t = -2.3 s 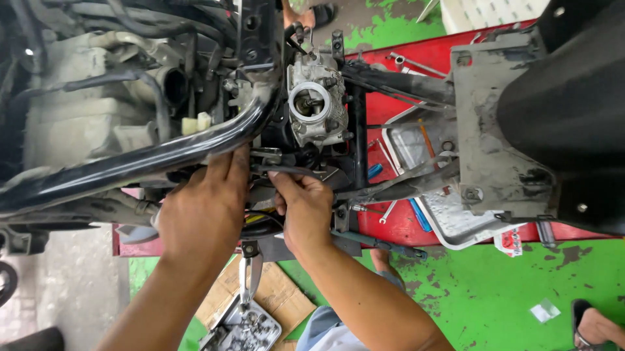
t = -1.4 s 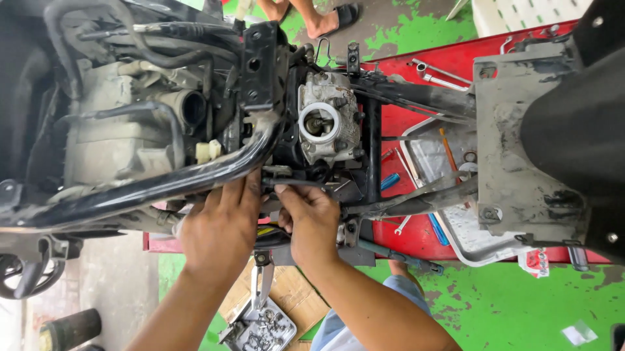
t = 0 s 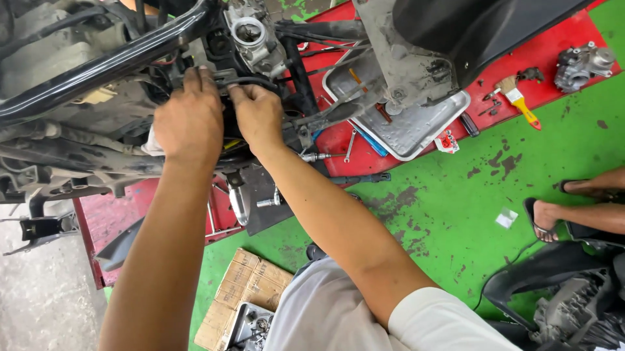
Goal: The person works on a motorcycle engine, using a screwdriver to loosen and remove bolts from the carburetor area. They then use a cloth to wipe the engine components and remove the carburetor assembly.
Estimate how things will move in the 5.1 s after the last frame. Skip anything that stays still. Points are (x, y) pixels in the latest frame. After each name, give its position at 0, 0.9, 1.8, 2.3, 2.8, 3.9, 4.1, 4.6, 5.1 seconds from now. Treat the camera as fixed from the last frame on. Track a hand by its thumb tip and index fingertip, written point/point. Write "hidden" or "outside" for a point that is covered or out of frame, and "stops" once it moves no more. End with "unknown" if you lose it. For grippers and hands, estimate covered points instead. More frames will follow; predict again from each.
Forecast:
long blue-handled screwdriver: (359, 131) (359, 131) (359, 131) (348, 128) (354, 151) (283, 182) (280, 182) (235, 200) (241, 187)
grey cloth rag: (151, 143) (154, 144) (253, 300) outside (269, 331) (263, 305) (260, 305) (271, 316) (274, 276)
left hand: (217, 111)/(200, 72) (206, 100)/(201, 68) (189, 161)/(169, 147) (261, 328)/(254, 333) (249, 316)/(236, 316) (256, 282)/(244, 269) (255, 283)/(243, 271) (220, 280)/(283, 282) (272, 258)/(236, 246)
right hand: (233, 86)/(234, 90) (234, 85)/(234, 92) (318, 174)/(319, 167) (354, 160)/(351, 136) (355, 165)/(364, 160) (284, 195)/(285, 196) (280, 195)/(281, 197) (242, 201)/(235, 202) (242, 181)/(232, 179)

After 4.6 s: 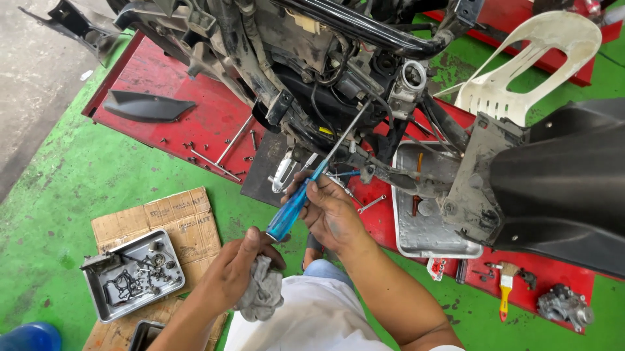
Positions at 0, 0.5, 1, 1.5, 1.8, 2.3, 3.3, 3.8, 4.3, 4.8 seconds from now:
long blue-handled screwdriver: (311, 182) (318, 174) (322, 171) (329, 164) (337, 158) (341, 158) (334, 150) (326, 155) (324, 157) (322, 165)
grey cloth rag: (261, 291) (281, 260) (294, 255) (295, 269) (304, 253) (307, 263) (293, 250) (296, 251) (297, 252) (244, 287)
left hand: (253, 229)/(283, 271) (290, 246)/(272, 211) (303, 235)/(281, 218) (299, 248)/(272, 218) (305, 225)/(279, 206) (294, 215)/(297, 222) (301, 182)/(304, 213) (304, 193)/(303, 212) (304, 196)/(296, 217) (311, 203)/(294, 207)
right hand: (309, 186)/(297, 179) (321, 171)/(308, 160) (321, 167)/(311, 158) (324, 161)/(314, 153) (332, 156)/(317, 143) (336, 155)/(321, 146) (376, 73)/(358, 53) (369, 80)/(355, 61) (366, 78)/(353, 64) (367, 83)/(355, 69)

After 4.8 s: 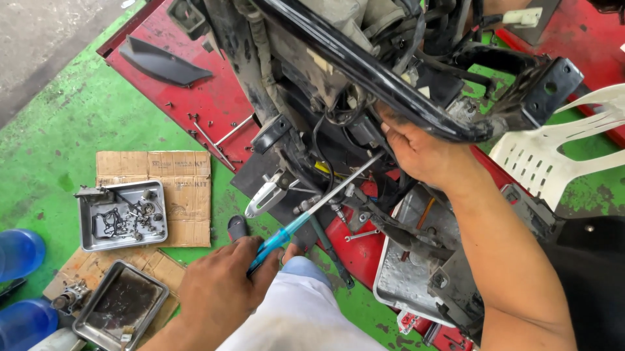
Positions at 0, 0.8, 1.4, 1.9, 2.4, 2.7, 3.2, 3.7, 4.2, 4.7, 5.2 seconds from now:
long blue-handled screwdriver: (298, 222) (163, 272) (113, 255) (98, 266) (78, 305) (81, 297) (86, 299) (90, 304) (96, 303) (97, 310) (97, 310)
grey cloth rag: (175, 325) (89, 344) (73, 321) (68, 340) outside outside outside outside outside outside hidden
left hand: (276, 255)/(257, 251) (121, 298)/(124, 291) (89, 276)/(93, 279) (75, 290)/(81, 294) (58, 323)/(63, 334) (59, 318)/(66, 330) (64, 318)/(66, 332) (69, 325)/(70, 339) (76, 322)/(77, 335) (79, 327)/(79, 340) (81, 330)/(82, 343)
right hand: (388, 131)/(379, 110) (341, 288)/(345, 284) (308, 269)/(317, 272) (247, 211)/(255, 209) (232, 152)/(235, 144) (233, 150)/(234, 142) (236, 143)/(244, 133) (226, 138)/(228, 138) (224, 156)/(231, 157) (213, 151)/(226, 156) (217, 153)/(219, 154)

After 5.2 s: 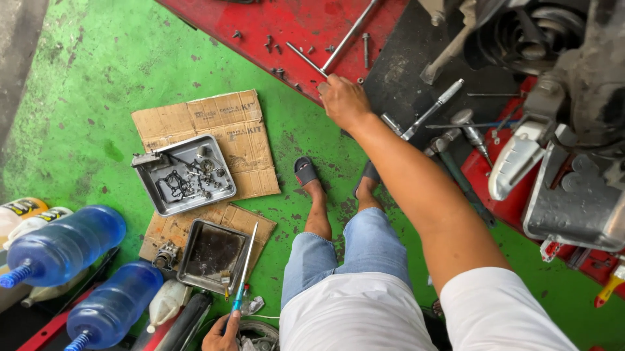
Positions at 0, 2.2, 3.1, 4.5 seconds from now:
long blue-handled screwdriver: (240, 288) (253, 239) (318, 207) (542, 233)
left hand: (237, 309)/(240, 319) (238, 265)/(237, 255) (305, 233)/(299, 240) (505, 299)/(462, 291)
right hand: (325, 93)/(327, 95) (446, 174)/(449, 171) outside outside

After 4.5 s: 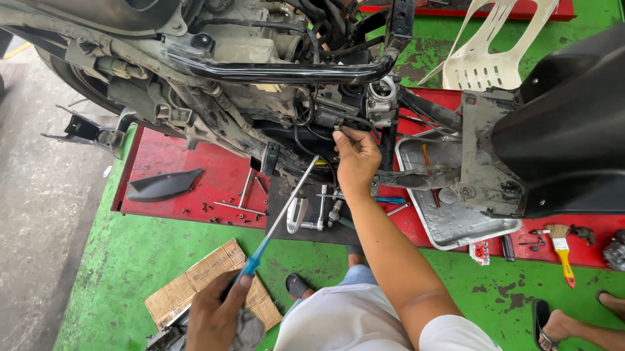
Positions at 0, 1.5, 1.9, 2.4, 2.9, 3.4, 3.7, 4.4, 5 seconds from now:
long blue-handled screwdriver: (267, 241) (314, 208) (312, 207) (311, 211) (312, 211) stops
grey cloth rag: (248, 330) (310, 307) (315, 294) (309, 303) (322, 291) (324, 295) (316, 287) (320, 297) (316, 292)
left hand: (247, 278)/(249, 289) (297, 239)/(317, 253) (302, 245)/(300, 250) (291, 242)/(310, 257) (306, 246)/(302, 248) (306, 249)/(305, 257) (308, 254)/(296, 253) (303, 249)/(298, 256) (299, 248)/(301, 265)

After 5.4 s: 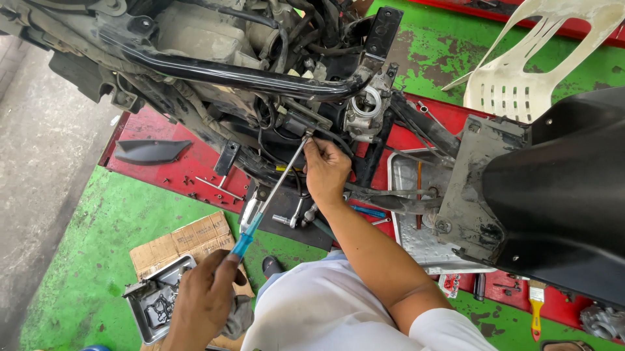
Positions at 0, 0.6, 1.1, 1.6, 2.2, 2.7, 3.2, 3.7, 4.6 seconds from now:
grey cloth rag: (238, 316) (238, 306) (243, 299) (244, 295) (241, 302) (238, 309) (245, 328) (247, 341) (252, 329)
left hand: (232, 258)/(236, 275) (229, 257)/(232, 270) (234, 259)/(234, 266) (234, 258)/(234, 263) (242, 254)/(227, 245) (218, 263)/(226, 254) (227, 283)/(230, 268) (229, 279)/(248, 278) (228, 274)/(244, 275)
right hand: (308, 141)/(305, 141) (307, 142)/(304, 142) (307, 141)/(304, 143) (309, 141)/(305, 142) (308, 145)/(308, 140) (267, 184)/(261, 196) (278, 182)/(267, 187) (286, 181)/(271, 182) (284, 182)/(271, 181)

